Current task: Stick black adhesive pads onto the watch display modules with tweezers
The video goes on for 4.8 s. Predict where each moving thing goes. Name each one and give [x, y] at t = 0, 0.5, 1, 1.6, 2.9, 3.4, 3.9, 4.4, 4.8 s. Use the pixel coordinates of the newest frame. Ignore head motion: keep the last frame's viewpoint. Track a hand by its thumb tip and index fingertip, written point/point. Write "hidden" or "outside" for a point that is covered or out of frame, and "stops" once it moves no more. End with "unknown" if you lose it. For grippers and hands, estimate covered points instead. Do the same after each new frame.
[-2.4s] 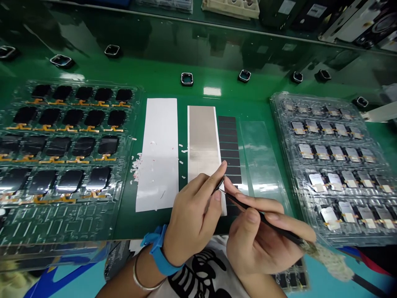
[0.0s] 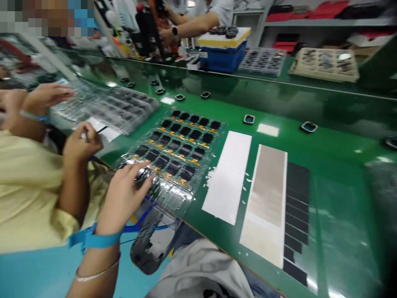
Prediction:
black tweezers with taped grip: hidden hidden hidden [293, 255] [301, 202] [301, 206] [296, 211] [281, 265] [277, 265]
watch display module with orange flex cable: [142, 176] [134, 175] [253, 224] [258, 211] [252, 207] [252, 209] [253, 208] [255, 212] [255, 213]
left hand: [152, 175]/[150, 163] [135, 174]/[136, 173] [251, 225]/[259, 227] [269, 214]/[270, 217] [253, 207]/[251, 208] [256, 208]/[251, 207] [256, 206]/[251, 205] [255, 206]/[255, 208] [257, 206]/[257, 210]

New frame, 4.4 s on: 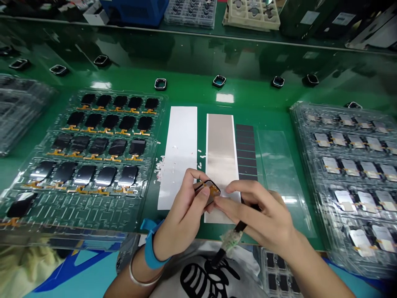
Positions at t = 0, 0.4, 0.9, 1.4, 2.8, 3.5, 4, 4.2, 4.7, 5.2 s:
black tweezers with taped grip: [236, 233] [233, 233] [239, 230] [284, 208] [293, 226] [379, 227] [317, 217] [313, 216] [308, 215] [376, 247]
watch display module with orange flex cable: [208, 191] [208, 192] [208, 190] hidden [225, 205] [231, 209] [242, 219] [248, 228] [246, 222] [245, 215]
left hand: [208, 185]/[209, 186] [209, 184]/[210, 187] [213, 187]/[210, 187] [224, 243]/[227, 250] [221, 195]/[228, 198] [240, 207]/[235, 208] [247, 221]/[249, 224] [248, 231]/[253, 231] [241, 232]/[248, 233] [250, 216]/[265, 212]
right hand: [230, 202]/[218, 202] [229, 209]/[219, 202] [237, 205]/[228, 202] [254, 204]/[256, 204] [267, 212]/[274, 219] [316, 203]/[337, 210] [278, 212]/[286, 209] [275, 214]/[283, 210] [273, 214]/[282, 212] [313, 226]/[345, 234]

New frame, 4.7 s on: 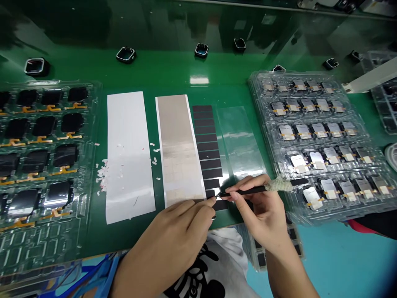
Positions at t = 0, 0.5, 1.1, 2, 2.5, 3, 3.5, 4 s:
black tweezers with taped grip: [264, 188] [310, 211] [275, 218] [247, 208] [248, 206] [246, 208] [241, 214] [247, 196]
watch display module with orange flex cable: [204, 211] [198, 206] [180, 191] [174, 185] stops
left hand: [204, 221]/[213, 219] [205, 205]/[217, 198] [186, 189]/[199, 173] [177, 190]/[181, 151] [178, 189]/[182, 151] stops
right hand: [234, 194]/[240, 191] [260, 201]/[284, 204] [216, 201]/[242, 209] [202, 192]/[217, 199] [204, 192]/[217, 198] [202, 192]/[215, 198] [197, 196]/[209, 203] [207, 189]/[217, 190]

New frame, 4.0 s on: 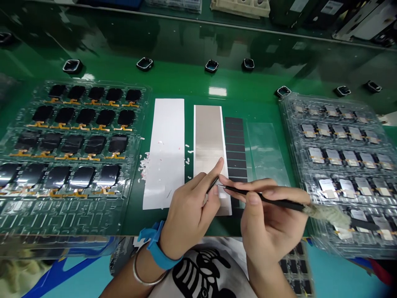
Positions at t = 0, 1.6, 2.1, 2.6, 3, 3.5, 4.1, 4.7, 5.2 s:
black tweezers with taped grip: [297, 206] hidden hidden [294, 260] [218, 217] [216, 204] [217, 162] [219, 191] [218, 231]
watch display module with orange flex cable: hidden outside outside [149, 200] [187, 187] [183, 188] [175, 187] [181, 185] [186, 189]
left hand: [214, 188]/[223, 158] [0, 209]/outside outside [158, 200]/[156, 200] [197, 184]/[201, 184] [193, 183]/[195, 183] [183, 180]/[181, 179] [187, 181]/[185, 180] [186, 181]/[188, 182]

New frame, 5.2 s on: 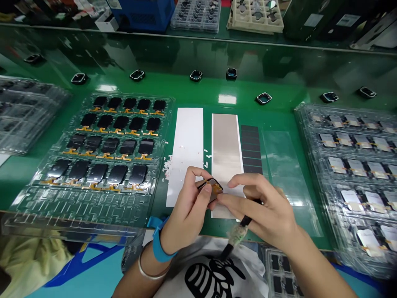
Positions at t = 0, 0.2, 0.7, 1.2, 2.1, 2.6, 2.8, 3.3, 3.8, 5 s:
black tweezers with taped grip: [241, 230] [259, 215] [257, 183] [259, 179] [275, 197] [275, 195] [293, 198] [267, 186] [273, 189] [279, 203]
watch display module with orange flex cable: [210, 190] [211, 190] [213, 193] [214, 190] hidden hidden [224, 211] hidden hidden [225, 198]
left hand: [210, 182]/[211, 183] [210, 185]/[211, 186] [216, 189]/[215, 190] [218, 189]/[215, 187] [226, 234]/[228, 237] [224, 232]/[228, 235] [226, 216]/[233, 209] [220, 223]/[225, 223] [223, 219]/[231, 215] [223, 188]/[227, 191]
right hand: [236, 199]/[221, 200] [233, 192]/[231, 190] [222, 190]/[224, 196] [220, 192]/[226, 193] [250, 196]/[252, 193] [255, 193]/[259, 194] [276, 192]/[282, 193] [243, 187]/[249, 186] [259, 185]/[266, 186] [258, 196]/[269, 199]

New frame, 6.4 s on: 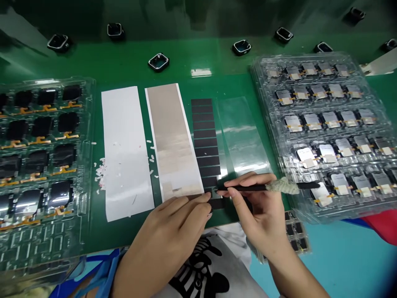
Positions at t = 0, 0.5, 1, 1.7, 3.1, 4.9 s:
black tweezers with taped grip: [268, 187] [262, 183] [303, 219] [256, 231] [256, 228] hidden
watch display module with orange flex cable: [201, 204] [196, 201] [192, 199] [176, 194] [181, 187] hidden
left hand: [203, 217]/[211, 212] [204, 215]/[207, 218] [200, 197]/[210, 187] [184, 199]/[190, 155] [181, 194]/[193, 155] unknown
right hand: [232, 192]/[236, 186] [229, 187]/[237, 183] [248, 205]/[285, 210] [206, 205]/[228, 219] [209, 204]/[229, 215] unknown

